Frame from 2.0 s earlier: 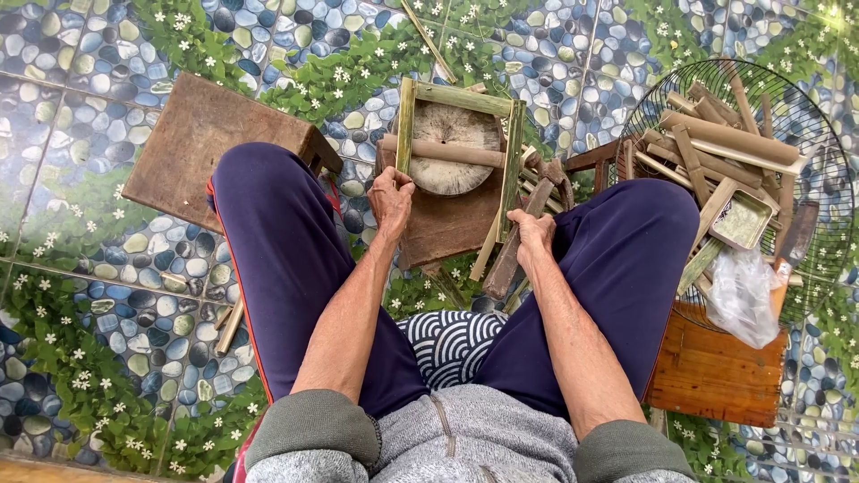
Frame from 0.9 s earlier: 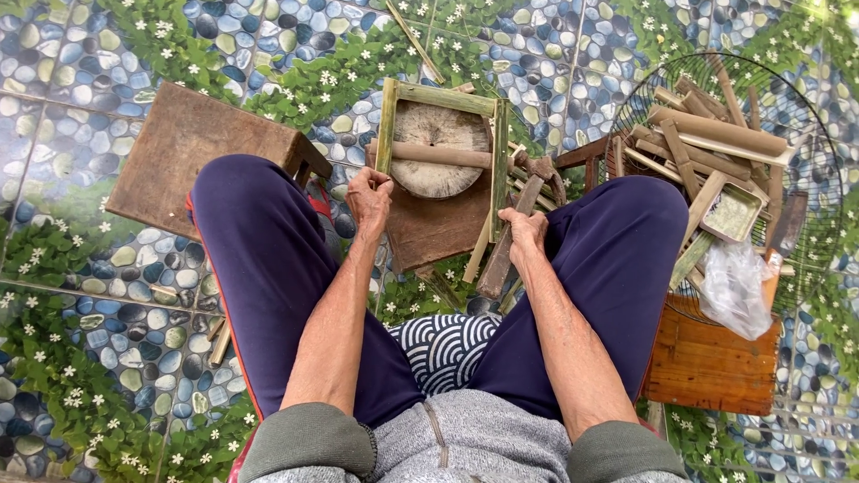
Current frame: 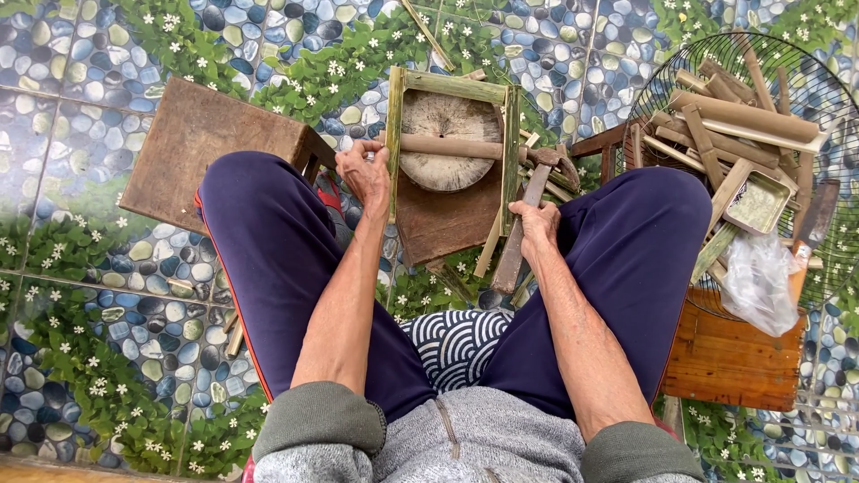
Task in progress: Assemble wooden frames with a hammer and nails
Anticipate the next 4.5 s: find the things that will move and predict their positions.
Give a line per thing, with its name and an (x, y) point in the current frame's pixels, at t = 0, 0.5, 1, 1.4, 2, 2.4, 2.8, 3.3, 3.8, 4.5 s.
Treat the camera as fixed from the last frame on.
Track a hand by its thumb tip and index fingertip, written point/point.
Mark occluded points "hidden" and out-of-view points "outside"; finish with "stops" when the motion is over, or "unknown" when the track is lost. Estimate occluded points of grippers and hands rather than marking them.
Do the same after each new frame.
claw hammer with wooden handle: (528, 207) (530, 205) (531, 204) (531, 204) (532, 202) (533, 202) (533, 201) (533, 198) (532, 198) (548, 184)
left hand: (386, 153)/(379, 150) (397, 133)/(391, 130) (397, 130)/(391, 130) (395, 132)/(392, 132) (394, 130)/(390, 133) (388, 131)/(383, 132) (397, 132)/(392, 131) stops
right hand: (511, 206)/(528, 205) (513, 206)/(532, 204) (513, 205)/(531, 202) (513, 204)/(532, 201) (515, 203)/(533, 200) (516, 202)/(533, 199) (516, 202)/(534, 199) (516, 201)/(534, 198) (516, 199)/(534, 196) (537, 181)/(558, 180)

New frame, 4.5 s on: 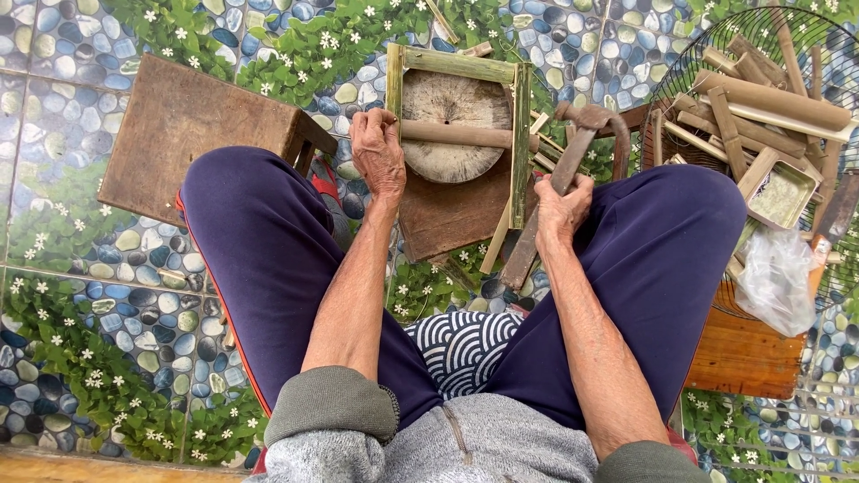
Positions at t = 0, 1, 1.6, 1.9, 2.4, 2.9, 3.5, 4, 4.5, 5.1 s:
claw hammer with wooden handle: (558, 180) (511, 161) (463, 162) (451, 160) (441, 161) (445, 156) (463, 153) (456, 151) stops
right hand: (547, 177)/(569, 175) (499, 181)/(514, 161) (452, 183)/(470, 155) (442, 172)/(452, 146) (434, 173)/(440, 145) (440, 171)/(450, 145) (455, 171)/(469, 145) (451, 171)/(463, 143) (448, 168)/(459, 139) (447, 172)/(455, 143)

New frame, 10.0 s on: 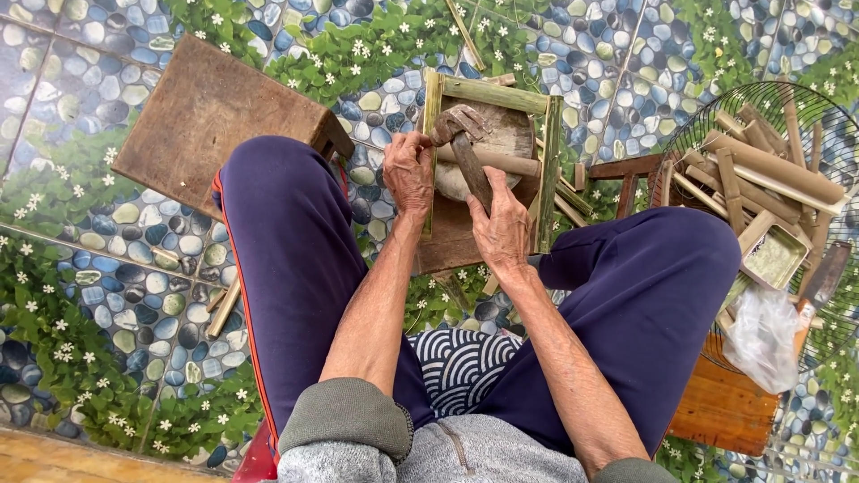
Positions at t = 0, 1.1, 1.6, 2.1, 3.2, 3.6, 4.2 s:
claw hammer with wooden handle: (476, 181) (492, 211) (491, 207) (494, 199) (484, 212) (478, 206) (480, 175)
right hand: (472, 193)/(483, 168) (475, 207)/(494, 194) (476, 205)/(496, 192) (479, 199)/(486, 188) (468, 215)/(473, 212) (465, 208)/(470, 202) (472, 191)/(484, 172)

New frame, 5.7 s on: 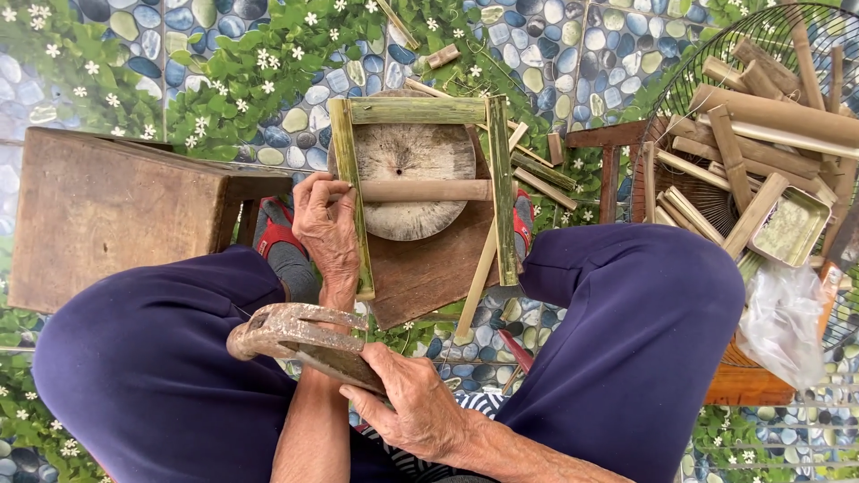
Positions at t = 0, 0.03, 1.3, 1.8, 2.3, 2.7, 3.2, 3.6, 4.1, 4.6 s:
claw hammer with wooden handle: (352, 365) (351, 364) (395, 291) (410, 220) (406, 219) (402, 227) (408, 219) (409, 212) (402, 216) (413, 207)
right hand: (345, 391)/(358, 364) (346, 390)/(359, 363) (391, 313)/(393, 290) (407, 240)/(411, 213) (407, 239)/(412, 216) (400, 244)/(405, 219) (408, 238)/(414, 212) (408, 229)/(413, 204) (398, 228)/(406, 205) (408, 225)/(418, 200)

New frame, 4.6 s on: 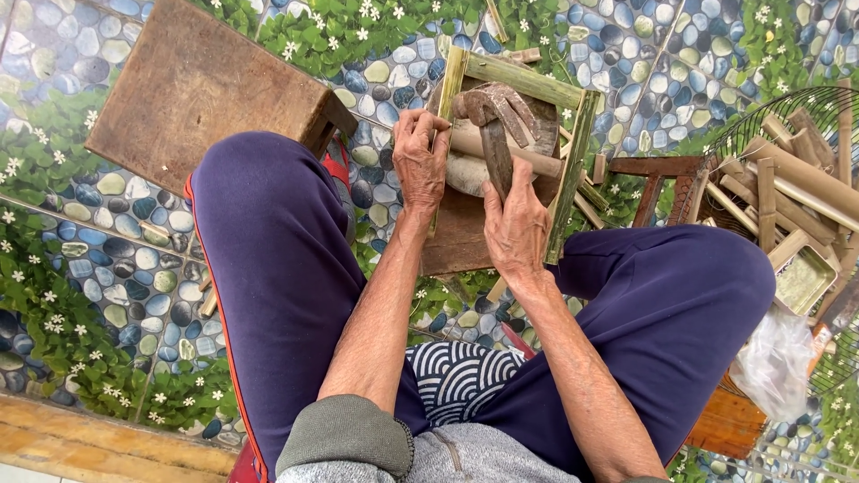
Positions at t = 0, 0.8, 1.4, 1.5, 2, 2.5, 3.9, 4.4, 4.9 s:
claw hammer with wooden handle: (499, 166) (495, 169) (489, 169) (487, 168) (493, 169) (499, 169) (493, 203) (516, 159) (496, 174)
left hand: (446, 127)/(443, 132) (448, 128)/(444, 125) (447, 125)/(443, 130) (446, 125)/(442, 130) (447, 124)/(445, 129) (446, 146)/(427, 112) (438, 179)/(440, 182) stops
right hand: (490, 181)/(505, 161) (487, 187)/(501, 163) (488, 182)/(494, 167) (480, 185)/(493, 164) (483, 184)/(499, 161) (489, 186)/(504, 167) (478, 179)/(483, 169) (506, 170)/(521, 144) (484, 183)/(493, 156)

